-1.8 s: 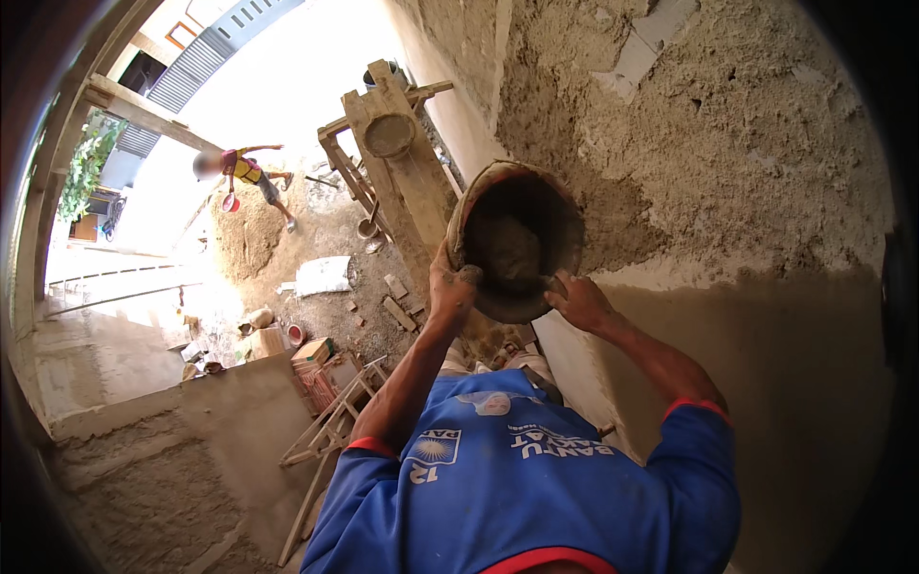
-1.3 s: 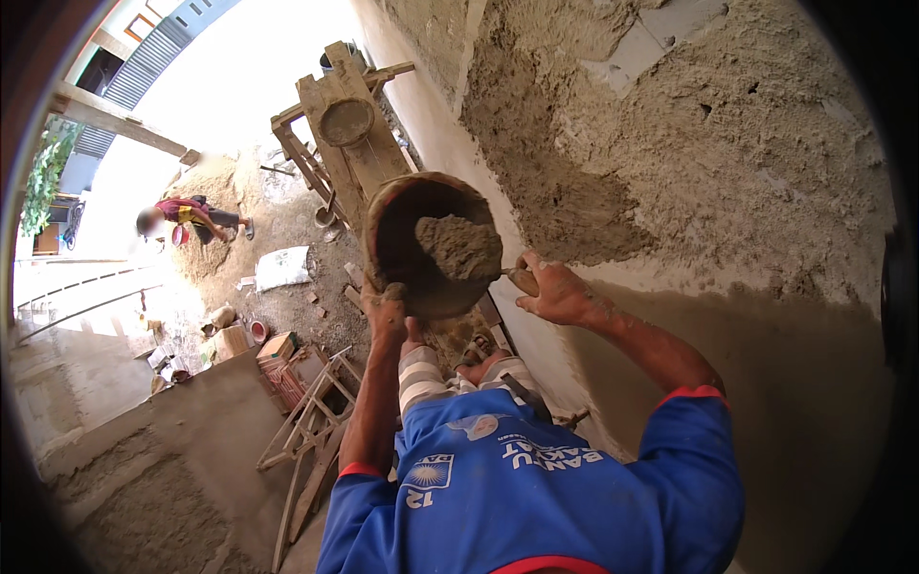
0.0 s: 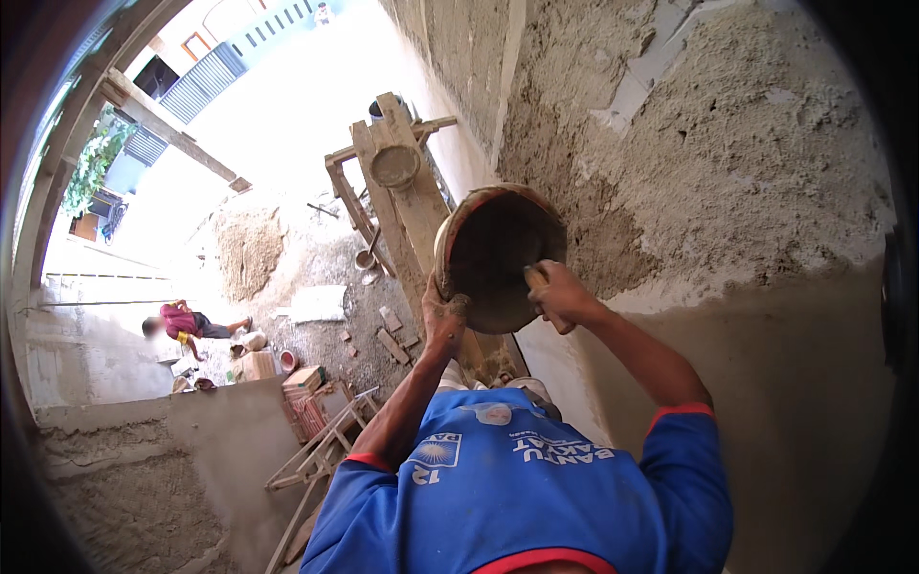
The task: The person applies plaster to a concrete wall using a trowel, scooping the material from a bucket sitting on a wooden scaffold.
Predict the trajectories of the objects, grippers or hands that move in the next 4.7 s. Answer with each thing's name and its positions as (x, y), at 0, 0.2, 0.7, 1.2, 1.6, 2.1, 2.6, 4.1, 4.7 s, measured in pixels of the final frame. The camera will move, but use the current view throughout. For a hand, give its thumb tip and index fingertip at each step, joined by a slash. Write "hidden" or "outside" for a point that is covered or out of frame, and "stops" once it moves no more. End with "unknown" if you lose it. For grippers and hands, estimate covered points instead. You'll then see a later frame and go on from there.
mortar-stained reddish bucket: (500, 258) (503, 252) (510, 246) (508, 233) (517, 239) (505, 229) (450, 230) (515, 239) (516, 239)
steel trowel with wooden handle: (528, 273) (508, 266) (532, 249) (545, 214) (543, 266) (516, 257) (489, 243) (524, 251) (547, 277)
left hand: (464, 298)/(451, 263) (461, 280)/(458, 243) (464, 262)/(465, 223) (475, 252)/(463, 211) (484, 250)/(474, 209) (468, 256)/(455, 222) (425, 261)/(411, 240) (464, 274)/(455, 239) (470, 259)/(466, 217)
right hand: (529, 294)/(531, 279) (517, 293)/(513, 272) (554, 273)/(542, 253) (569, 231)/(567, 215) (551, 282)/(548, 270) (539, 286)/(542, 265) (522, 271)/(526, 250) (529, 281)/(529, 263) (566, 286)/(560, 268)

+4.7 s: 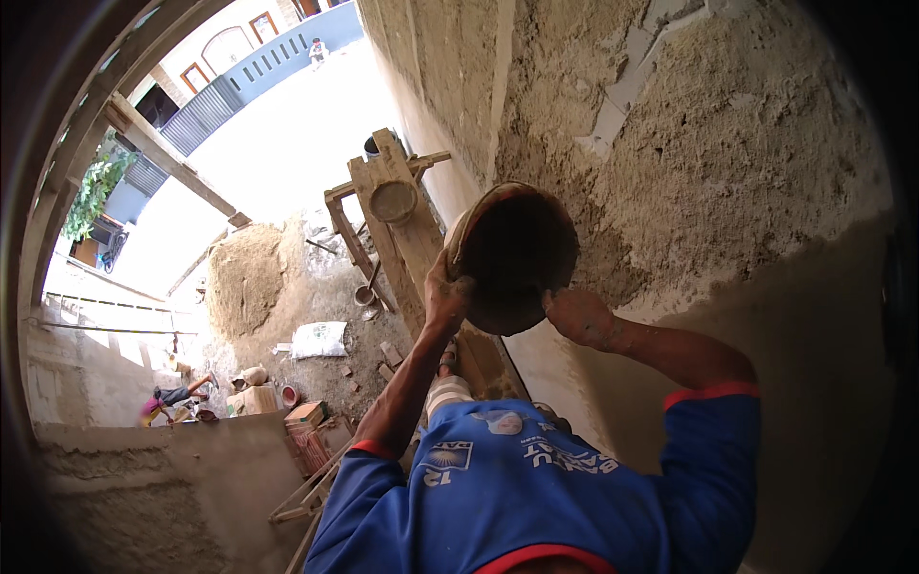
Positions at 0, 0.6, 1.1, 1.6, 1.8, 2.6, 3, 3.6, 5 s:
mortar-stained reddish bucket: (511, 258) (518, 248) (523, 246) (522, 254) (509, 249) (408, 288) (450, 271) (491, 231) (499, 228)
steel trowel with wooden handle: (543, 293) (564, 224) (558, 250) (530, 294) (524, 273) (594, 185) (552, 242) (487, 247) (529, 275)
left hand: (471, 278)/(465, 241) (479, 271)/(473, 234) (498, 265)/(485, 230) (493, 280)/(478, 248) (472, 278)/(456, 250) (390, 321)/(376, 302) (422, 308)/(406, 287) (448, 268)/(438, 239) (466, 262)/(450, 231)
right hand: (561, 300)/(554, 284) (575, 260)/(574, 254) (574, 272)/(574, 267) (532, 309)/(536, 289) (540, 300)/(551, 285) (605, 203)/(610, 200) (578, 274)/(578, 268) (491, 277)/(491, 262) (543, 288)/(532, 268)

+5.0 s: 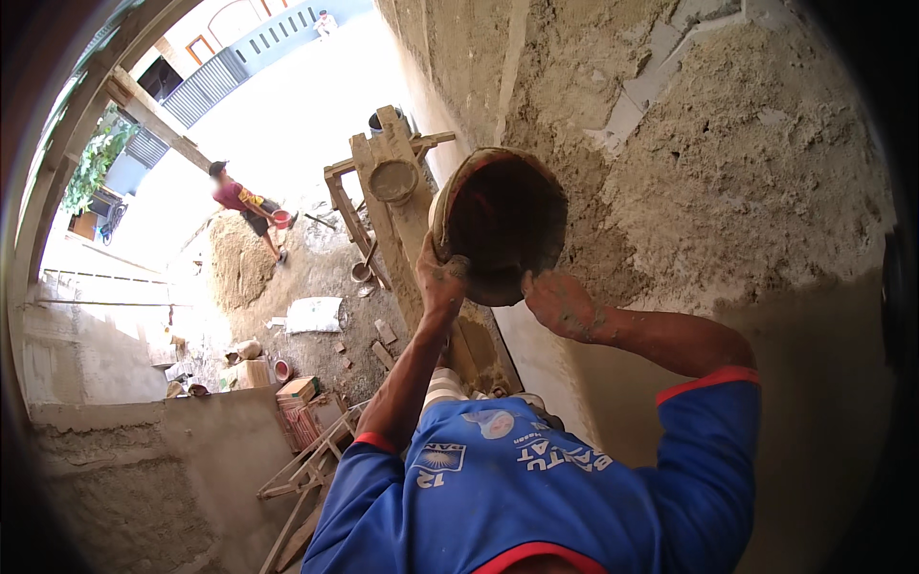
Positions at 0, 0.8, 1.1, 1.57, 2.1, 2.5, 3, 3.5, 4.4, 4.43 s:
mortar-stained reddish bucket: (498, 225) (476, 225) (501, 222) (485, 225) (505, 217) (496, 213) (498, 228) (465, 216) (377, 294) (377, 297)
steel trowel with wooden handle: (527, 276) (529, 221) (536, 274) (584, 251) (540, 245) (549, 195) (535, 260) (478, 241) (606, 126) (598, 132)
left hand: (461, 260)/(446, 225) (460, 263)/(435, 236) (475, 266)/(451, 237) (451, 270)/(435, 244) (468, 265)/(453, 231) (465, 259)/(448, 225) (478, 267)/(459, 231) (430, 261)/(413, 239) (354, 338)/(351, 322) (353, 340)/(352, 324)
right hand: (540, 291)/(530, 269) (548, 258)/(549, 241) (551, 293)/(548, 277) (609, 302)/(608, 279) (558, 268)/(551, 248) (565, 221)/(561, 208) (534, 271)/(533, 260) (505, 270)/(507, 252) (621, 156)/(628, 144) (613, 161)/(621, 150)

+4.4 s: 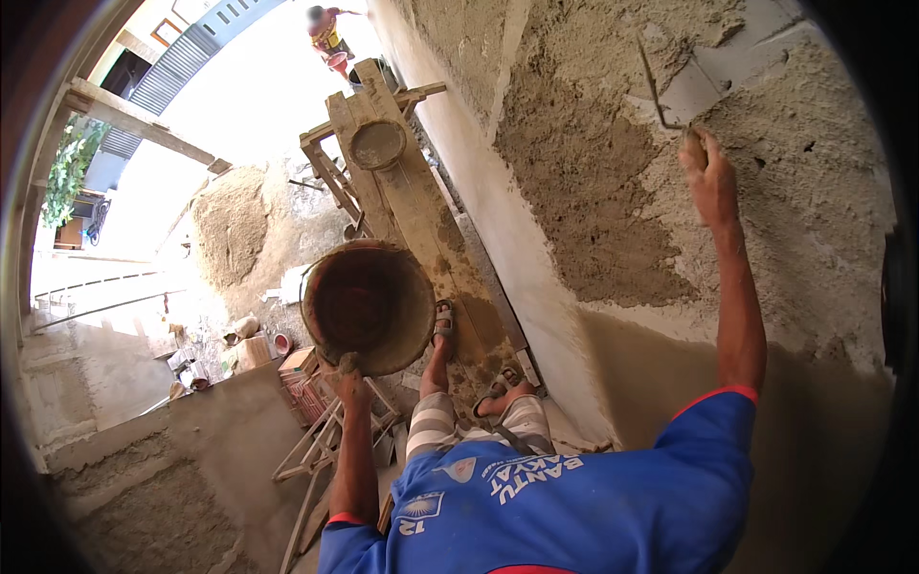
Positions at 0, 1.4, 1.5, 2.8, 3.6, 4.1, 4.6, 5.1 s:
mortar-stained reddish bucket: (368, 307) (449, 244) (444, 244) (483, 249) (424, 254) (389, 241) (352, 271) (416, 245)
steel trowel with wooden handle: (658, 103) (488, 226) (496, 252) (529, 292) (536, 261) (464, 314) (608, 242) (565, 198)
left hand: (344, 365)/(342, 345) (380, 293)/(367, 241) (376, 292)/(363, 241) (409, 272)/(387, 218) (392, 250)/(373, 191) (326, 262)/(317, 234) (320, 310)/(319, 304) (365, 282)/(366, 278)
right hand: (678, 148)/(685, 130) (524, 249)/(505, 229) (530, 267)/(514, 250) (535, 304)/(531, 299) (550, 288)/(556, 269) (529, 363)/(521, 332) (626, 254)/(612, 225) (617, 247)/(610, 214)

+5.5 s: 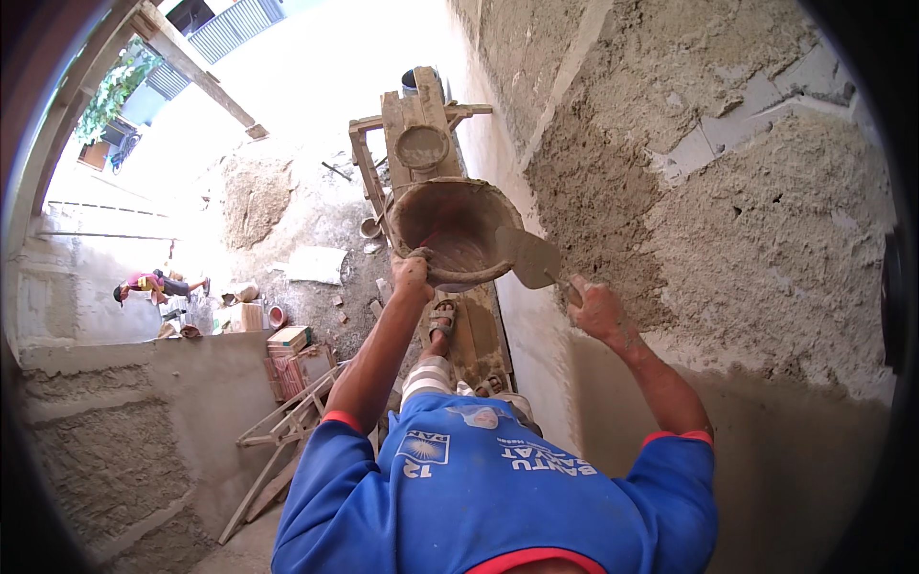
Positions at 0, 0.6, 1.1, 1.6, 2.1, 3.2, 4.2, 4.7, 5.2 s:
mortar-stained reddish bucket: (454, 231) (432, 243) (439, 235) (469, 228) (447, 237) (434, 266) (418, 176) stops
steel trowel with wooden handle: (540, 265) (517, 332) (565, 263) (527, 208) (513, 265) (563, 333) (570, 343) (568, 373) (530, 321)
left hand: (430, 250)/(413, 240) (402, 263)/(405, 261) (408, 280)/(400, 272) (449, 286)/(422, 268) (400, 260)/(385, 248) (438, 300)/(424, 297) (352, 250)/(342, 245) (388, 293)/(384, 294) (403, 207)/(394, 206)
right hand: (575, 303)/(573, 284) (583, 359)/(569, 331) (581, 302)/(585, 279) (520, 258)/(532, 240) (561, 320)/(561, 284) (577, 344)/(582, 345) (574, 352)/(582, 347) (574, 385)/(582, 382) (539, 316)/(544, 320)

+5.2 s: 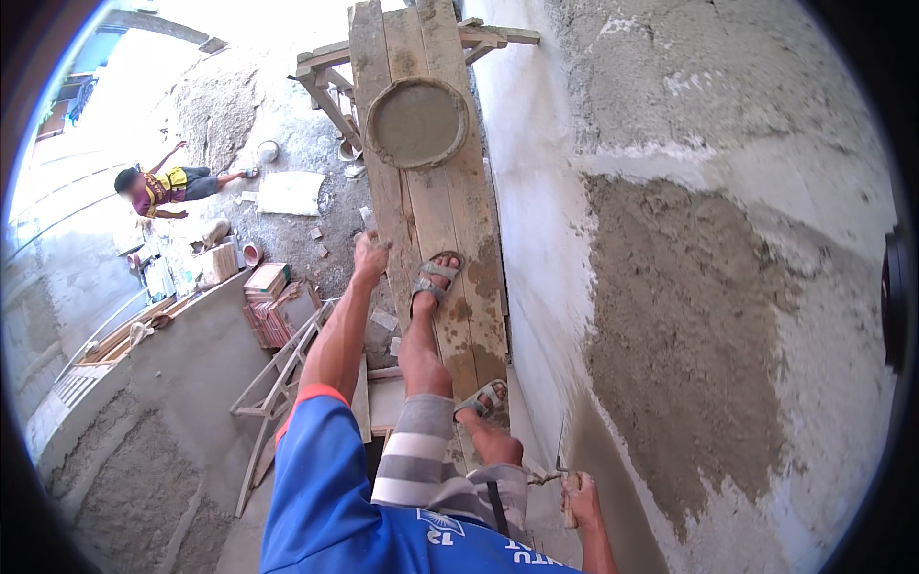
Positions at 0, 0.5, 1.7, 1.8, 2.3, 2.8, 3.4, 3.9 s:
steel trowel with wooden handle: (553, 478) (536, 475) (541, 519) (544, 520) (604, 394) (641, 391) (664, 427) (637, 316)
bucket full of wet plaster: (416, 123) (434, 123) (513, 309) (517, 322) (524, 329) (516, 326) (515, 337) (515, 337)
left hand: (385, 241)/(371, 232) (381, 136)/(378, 139) (442, 249)/(441, 261) (449, 259)/(446, 275) (452, 290)/(453, 298) (435, 297)/(437, 299) (430, 336)/(417, 327) (486, 419)/(481, 410)
right hand: (564, 483)/(569, 475) (538, 488)/(545, 485) (531, 542)/(535, 538) (536, 543)/(539, 539) (596, 429)/(606, 423) (633, 426)/(645, 416) (645, 471)/(660, 463) (622, 352)/(633, 347)

